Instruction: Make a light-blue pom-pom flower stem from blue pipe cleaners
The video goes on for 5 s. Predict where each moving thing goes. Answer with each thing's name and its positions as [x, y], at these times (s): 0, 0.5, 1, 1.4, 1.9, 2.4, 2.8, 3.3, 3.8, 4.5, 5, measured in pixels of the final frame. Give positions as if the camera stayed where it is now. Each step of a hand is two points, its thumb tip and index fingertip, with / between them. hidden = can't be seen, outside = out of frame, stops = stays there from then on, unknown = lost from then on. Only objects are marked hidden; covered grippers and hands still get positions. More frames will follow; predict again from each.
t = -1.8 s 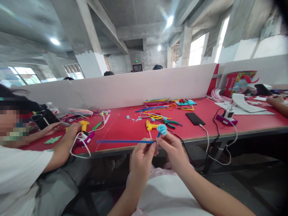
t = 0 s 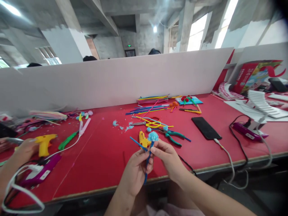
large light-blue pom-pom flower with long blue pipe-cleaner stem: [151, 147] [134, 126] [134, 127] [143, 131] [148, 160] outside outside outside outside outside outside
small light-blue pom-pom flower with short stem: [166, 128] [158, 122] [150, 116] [146, 129] [155, 154] [155, 197] [166, 202] [192, 187] [198, 205] outside [187, 213]
left hand: [150, 151]/[152, 153] [133, 129]/[133, 132] [134, 130]/[134, 133] [142, 134]/[142, 134] [150, 175]/[150, 166] outside unknown
right hand: [151, 149]/[152, 154] [157, 126]/[155, 127] [149, 119]/[149, 121] [144, 133]/[144, 133] [152, 172]/[159, 171] outside outside outside outside outside outside

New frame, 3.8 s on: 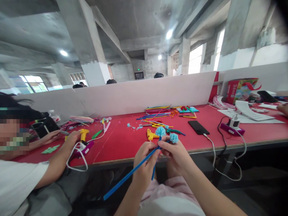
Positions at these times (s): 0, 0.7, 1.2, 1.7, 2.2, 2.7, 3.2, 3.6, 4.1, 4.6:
large light-blue pom-pom flower with long blue pipe-cleaner stem: [159, 143] [157, 146] [158, 143] [158, 148] [157, 142] [158, 147] [158, 144] [159, 150] [156, 143] [158, 147]
small light-blue pom-pom flower with short stem: [173, 139] [173, 147] [170, 146] [174, 147] [171, 148] [174, 149] [171, 150] [176, 149] [170, 149] [174, 149]
left hand: [158, 152]/[159, 150] [155, 148]/[156, 153] [154, 151]/[156, 152] [155, 150]/[157, 155] [152, 152]/[155, 151] [155, 151]/[157, 156] [153, 149]/[155, 152] [158, 151]/[159, 158] [154, 153]/[156, 153] [155, 149]/[158, 158]
right hand: [159, 143]/[163, 146] [156, 148]/[159, 152] [155, 144]/[160, 149] [156, 149]/[159, 154] [155, 146]/[159, 149] [157, 150]/[158, 151] [157, 145]/[159, 149] [158, 151]/[159, 154] [156, 146]/[159, 150] [157, 151]/[159, 151]

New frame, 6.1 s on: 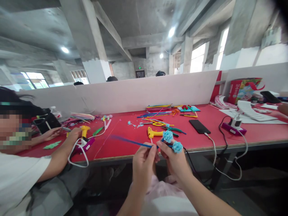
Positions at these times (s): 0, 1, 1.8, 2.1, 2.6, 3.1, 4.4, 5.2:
large light-blue pom-pom flower with long blue pipe-cleaner stem: [161, 143] [160, 140] [158, 140] [161, 142] [162, 145] [156, 140] stops
small light-blue pom-pom flower with short stem: [177, 147] [175, 148] [173, 147] [177, 151] [181, 148] [170, 139] [158, 138] [158, 138]
left hand: [155, 147]/[158, 153] [154, 146]/[156, 150] [154, 147]/[156, 148] [157, 150]/[160, 148] [158, 148]/[161, 158] [155, 145]/[155, 147] [154, 144]/[154, 143] [154, 143]/[155, 142]
right hand: [158, 143]/[162, 149] [158, 143]/[162, 148] [157, 142]/[159, 145] [159, 144]/[162, 150] [161, 148]/[162, 151] [160, 142]/[161, 138] [154, 144]/[154, 143] [156, 143]/[157, 143]

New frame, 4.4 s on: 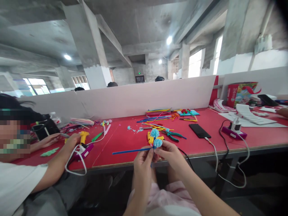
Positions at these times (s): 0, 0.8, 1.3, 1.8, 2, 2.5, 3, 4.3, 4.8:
large light-blue pom-pom flower with long blue pipe-cleaner stem: [153, 145] [155, 146] [157, 149] [157, 144] [160, 142] [158, 143] [157, 141] [161, 144] [162, 143]
small light-blue pom-pom flower with short stem: [158, 143] [158, 143] [157, 141] [155, 139] [154, 137] [155, 139] [154, 137] [158, 140] [159, 139]
left hand: [153, 150]/[154, 149] [154, 149]/[155, 148] [156, 149]/[157, 147] [156, 151]/[157, 153] [156, 153]/[157, 150] [157, 152]/[156, 148] [155, 149]/[156, 149] [158, 152]/[160, 157] [156, 150]/[157, 157]
right hand: [154, 150]/[154, 149] [156, 149]/[157, 148] [157, 146]/[159, 148] [156, 146]/[159, 149] [158, 144]/[161, 149] [156, 143]/[162, 148] [157, 145]/[159, 149] [159, 149]/[163, 152] [159, 148]/[162, 150]

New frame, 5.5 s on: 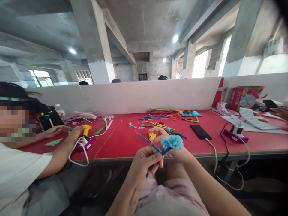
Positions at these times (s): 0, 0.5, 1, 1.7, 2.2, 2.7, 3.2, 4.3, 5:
large light-blue pom-pom flower with long blue pipe-cleaner stem: [166, 151] [160, 142] [157, 138] [163, 140] [164, 140] [162, 141] [157, 138] [160, 141] [161, 140]
small light-blue pom-pom flower with short stem: [165, 143] [158, 137] [157, 134] [161, 138] [161, 137] [160, 139] [157, 138] [164, 140] [159, 138]
left hand: [162, 153]/[159, 163] [152, 147]/[152, 153] [151, 143]/[152, 148] [155, 150]/[158, 149] [156, 149]/[158, 146] [155, 150]/[158, 154] [154, 147]/[157, 149] [156, 148]/[160, 156] [155, 153]/[158, 148]
right hand: [158, 147]/[152, 143] [159, 150]/[158, 149] [157, 152]/[159, 156] [160, 145]/[163, 148] [160, 143]/[164, 148] [159, 145]/[160, 148] [157, 144]/[158, 146] [159, 147]/[160, 152] [159, 145]/[161, 150]

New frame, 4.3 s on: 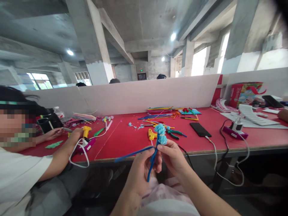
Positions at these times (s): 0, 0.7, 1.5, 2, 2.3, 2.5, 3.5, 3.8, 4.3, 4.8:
small light-blue pom-pom flower with short stem: [162, 140] [158, 138] [155, 138] [154, 142] [155, 145] [154, 145] [155, 139] [156, 138] [158, 139] [159, 144]
left hand: [155, 148]/[159, 155] [154, 152]/[157, 148] [153, 147]/[155, 153] [157, 151]/[158, 151] [153, 150]/[154, 149] [153, 150]/[155, 148] [157, 150]/[158, 148] [157, 150]/[158, 152] [159, 149]/[159, 151] [157, 150]/[161, 155]

